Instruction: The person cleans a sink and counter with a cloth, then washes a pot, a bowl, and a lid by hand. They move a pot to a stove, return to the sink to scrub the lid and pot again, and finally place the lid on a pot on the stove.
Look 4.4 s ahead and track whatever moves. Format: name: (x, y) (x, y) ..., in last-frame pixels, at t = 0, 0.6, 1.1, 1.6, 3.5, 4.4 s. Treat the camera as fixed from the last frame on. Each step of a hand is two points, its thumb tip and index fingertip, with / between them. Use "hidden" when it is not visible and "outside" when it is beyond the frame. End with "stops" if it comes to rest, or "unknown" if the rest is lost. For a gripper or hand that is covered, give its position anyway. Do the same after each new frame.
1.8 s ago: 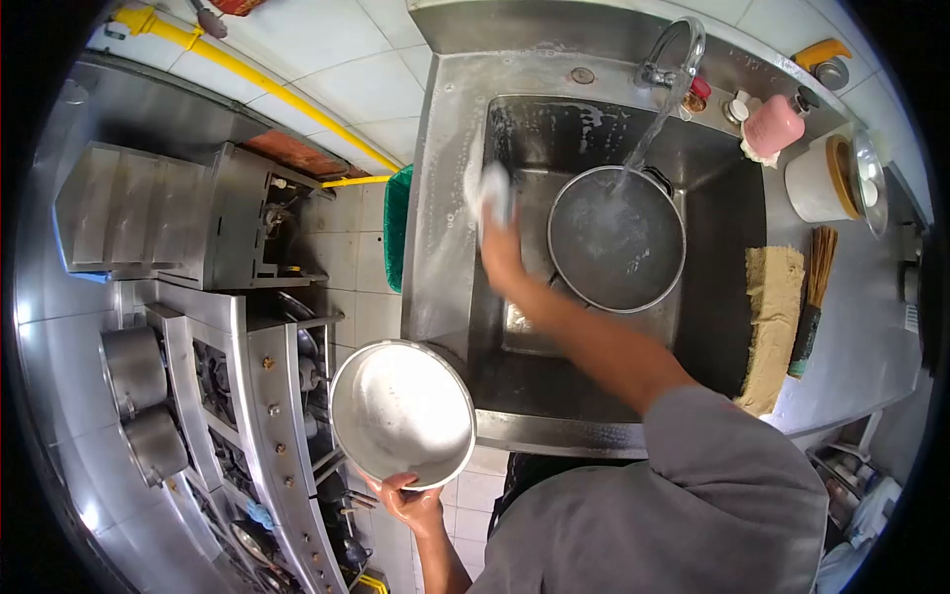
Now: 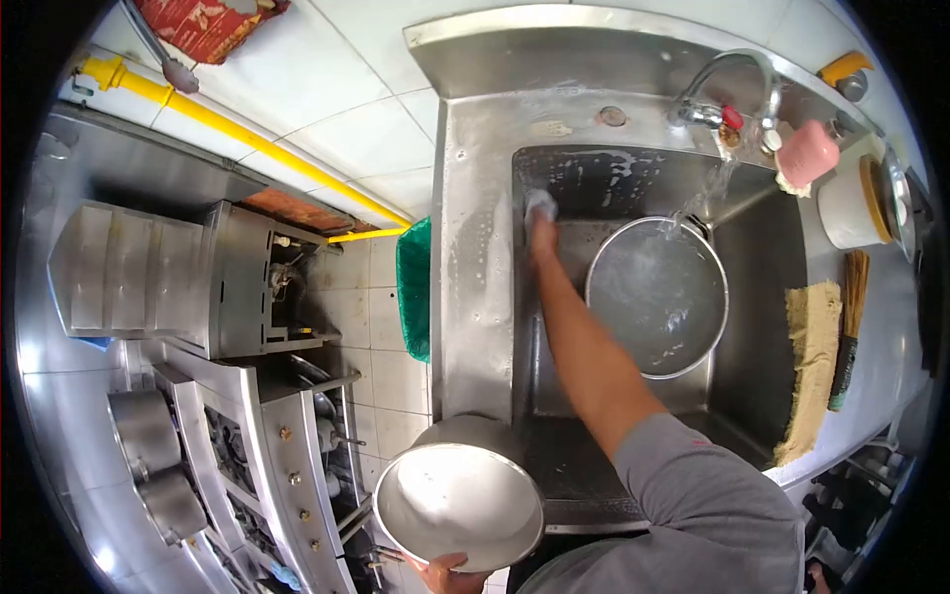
small steel pot of soapy water: (459, 497) (473, 339) (489, 155) (485, 143) stops
gray-green scrubbing cloth: (540, 205) (529, 405) (640, 445) (686, 455) hidden hidden
large two-handled steel pot: (658, 297) (658, 297) (658, 297) (658, 297) (598, 370) (601, 367)
left hand: (497, 549)/(461, 558) (499, 425)/(455, 426) (507, 220)/(462, 222) (527, 241)/(468, 199) (600, 452)/(589, 428) (597, 450)/(587, 423)
right hand: (541, 216)/(537, 224) (519, 400)/(516, 403) (645, 459)/(639, 440) (690, 469)/(693, 451) (730, 403)/(730, 396) (719, 404)/(726, 386)

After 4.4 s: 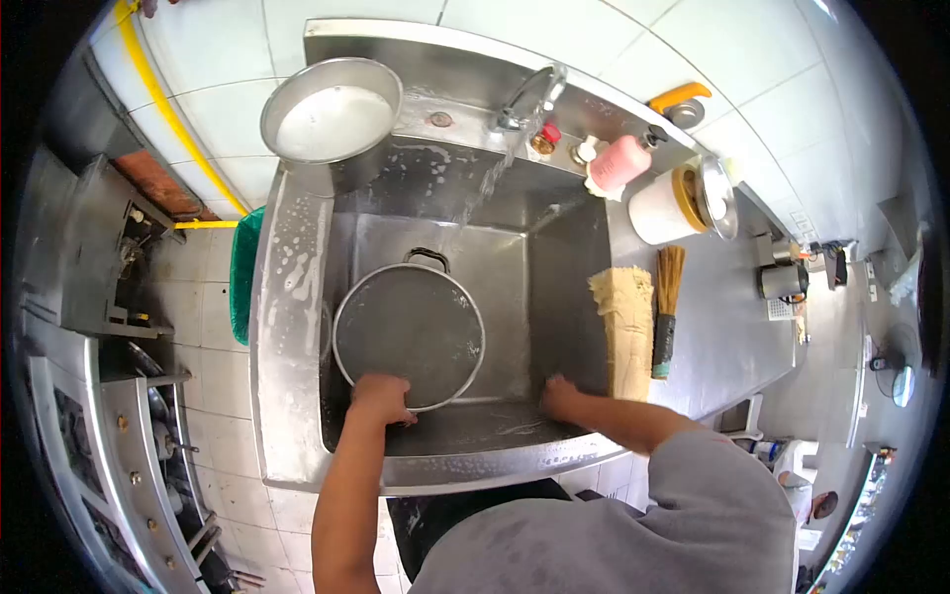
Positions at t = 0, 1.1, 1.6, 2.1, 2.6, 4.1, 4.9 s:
gray-green scrubbing cloth: hidden (567, 208) (558, 196) (483, 194) (406, 173) (637, 229) (634, 118)
large two-handled steel pot: (408, 337) (414, 336) (415, 334) (417, 331) (412, 330) (428, 327) (428, 327)
small white cap: (585, 151) (585, 151) (585, 151) (585, 151) (585, 151) hidden (481, 250)
left hand: (411, 417)/(399, 393) (420, 416)/(409, 394) (420, 415)/(412, 396) (422, 411)/(415, 392) (422, 413)/(416, 392) (593, 173)/(599, 160) (530, 218)/(535, 218)
right hand: (537, 388)/(543, 373) (573, 202)/(569, 199) (557, 186)/(556, 177) (487, 180)/(481, 177) (422, 167)/(413, 162) (637, 234)/(637, 223) (624, 103)/(625, 116)

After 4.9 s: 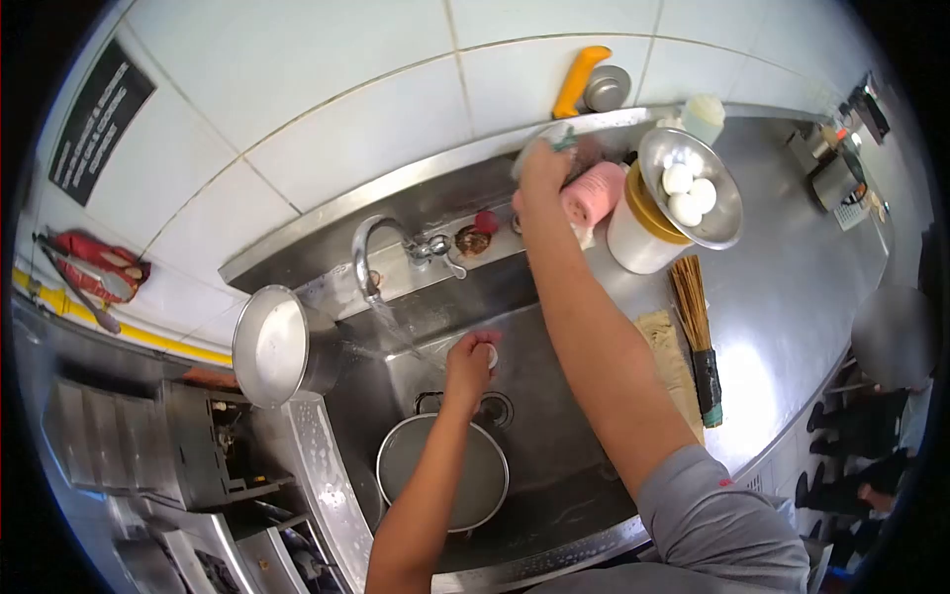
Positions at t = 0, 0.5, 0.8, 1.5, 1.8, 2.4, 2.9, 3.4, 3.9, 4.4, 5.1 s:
gray-green scrubbing cloth: (546, 146) (543, 196) (579, 254) (534, 366) (557, 394) (560, 400) (575, 378) (466, 181) (436, 297) (393, 235) (433, 276)
pink pump bottle: (592, 193) (592, 193) (592, 193) (592, 193) (592, 193) (594, 182) (565, 184) (561, 194) stops
small white cap: (490, 355) (484, 357) (481, 357) (474, 359) (543, 401) stops
left hand: (488, 338)/(497, 331) (500, 257)/(500, 245) (512, 278)/(514, 265) (479, 355)/(484, 349) (518, 323)/(518, 313) (603, 207)/(585, 171) (579, 218)/(529, 173) (363, 374)/(352, 363) (298, 398)/(257, 382) (331, 304)/(315, 269) (366, 375)/(355, 343)
right hand: (518, 142)/(539, 146) (542, 200)/(534, 188) (581, 257)/(579, 228) (543, 367)/(534, 345) (567, 399)/(557, 375) (569, 405)/(559, 383) (577, 381)/(576, 358) (452, 184)/(480, 172) (440, 297)/(439, 264) (405, 245)/(401, 207) (419, 300)/(409, 279)

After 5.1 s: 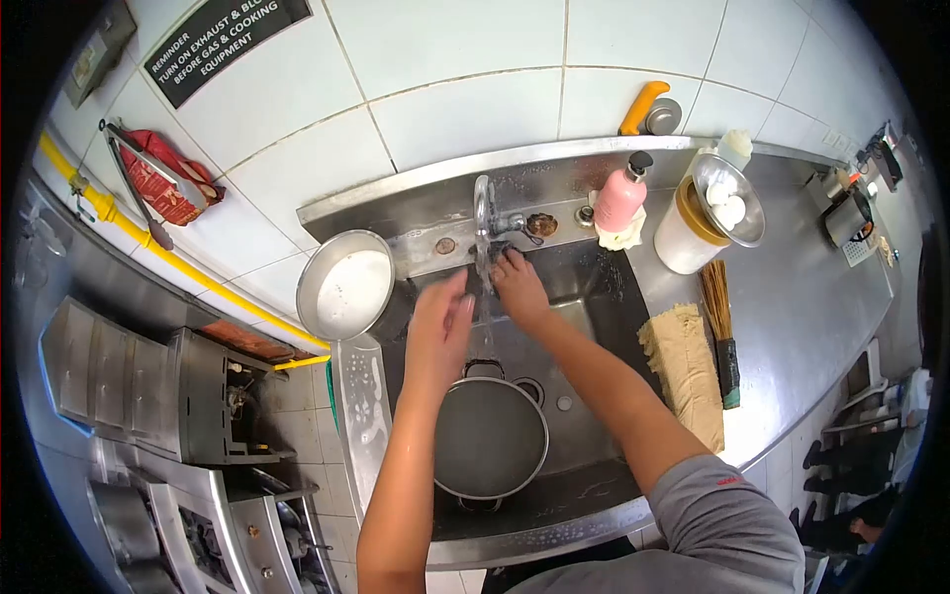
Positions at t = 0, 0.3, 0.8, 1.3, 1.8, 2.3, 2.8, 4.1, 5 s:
gray-green scrubbing cloth: (512, 245) (514, 255) (516, 270) (562, 278) (561, 293) (493, 425) (496, 433) (353, 285) (353, 285)
left hand: (470, 301)/(464, 272) (451, 407)/(450, 390) (398, 443)/(379, 419) (399, 443)/(374, 412) (397, 444)/(376, 408) (399, 444)/(378, 416) (397, 445)/(387, 428) (345, 366)/(320, 350) (411, 468)/(386, 440)
right hand: (497, 264)/(490, 245) (488, 271)/(475, 253) (509, 264)/(512, 270) (548, 267)/(543, 266) (547, 280)/(547, 279) (488, 424)/(485, 394) (496, 399)/(488, 410) (496, 419)/(493, 410) (504, 412)/(504, 393)

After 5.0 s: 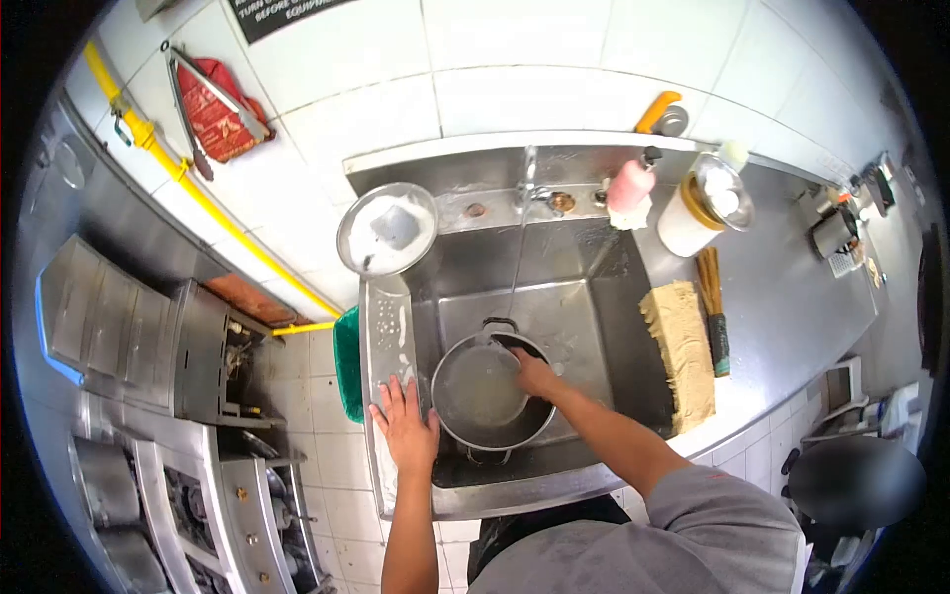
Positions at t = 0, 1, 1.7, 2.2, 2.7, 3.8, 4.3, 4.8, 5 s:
empty steel bowl: (487, 383) (594, 189) (611, 362) (648, 341) (707, 301) (771, 360) stops
tan cloth: (680, 352) (680, 352) (680, 352) (680, 352) (695, 411) hidden (661, 408) (653, 419) (650, 423)
left hand: (431, 410)/(411, 379) (434, 411)/(425, 388) (521, 405)/(524, 389) (607, 356)/(604, 344) (713, 380)/(705, 347) unknown
right hand: (516, 368)/(515, 352) (622, 205)/(612, 206) (637, 373)/(637, 352) (676, 359)/(687, 316) (727, 321)/(721, 310) unknown

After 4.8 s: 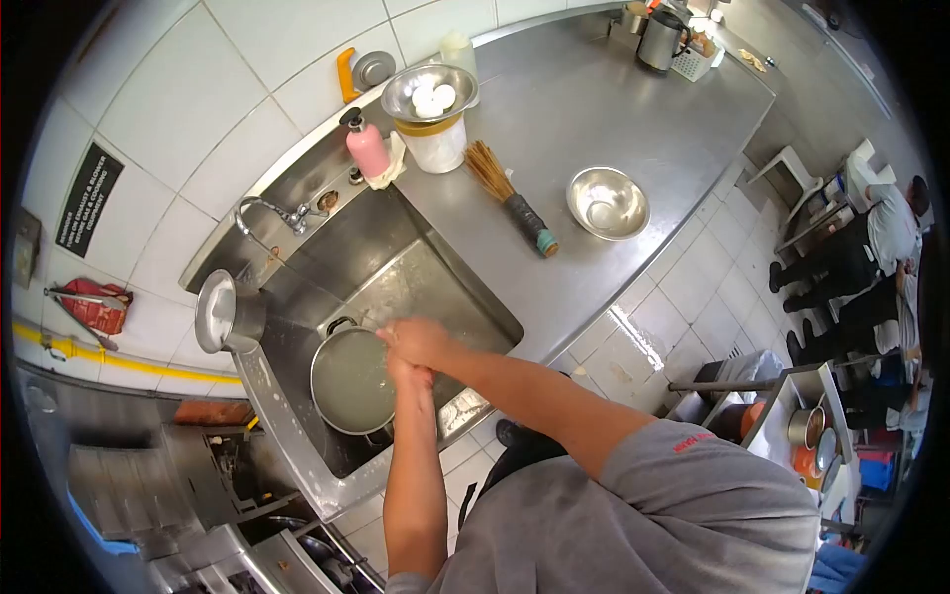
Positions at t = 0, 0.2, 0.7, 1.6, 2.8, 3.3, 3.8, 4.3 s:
large two-handled steel pot: (356, 380) (356, 380) (356, 380) (356, 380) (366, 349) (362, 337) stops
empty steel bowl: (607, 203) (607, 203) (607, 203) (607, 203) (383, 357) (301, 207) (327, 197) (302, 240)
tan cloth: (432, 347) (434, 352) (477, 251) (524, 238) (357, 350) stops
left hand: (388, 328)/(401, 316) (400, 307)/(417, 302) (492, 308)/(482, 295) (574, 313)/(559, 287) (364, 393)/(359, 389) (285, 277)/(271, 265) (271, 272)/(259, 266) (238, 327)/(226, 345)
right hand: (381, 334)/(392, 330) (404, 312)/(412, 312) (433, 182)/(435, 198) (628, 188)/(635, 163) (391, 343)/(386, 323) (314, 202)/(313, 192) (343, 196)/(340, 189) (313, 240)/(316, 227)

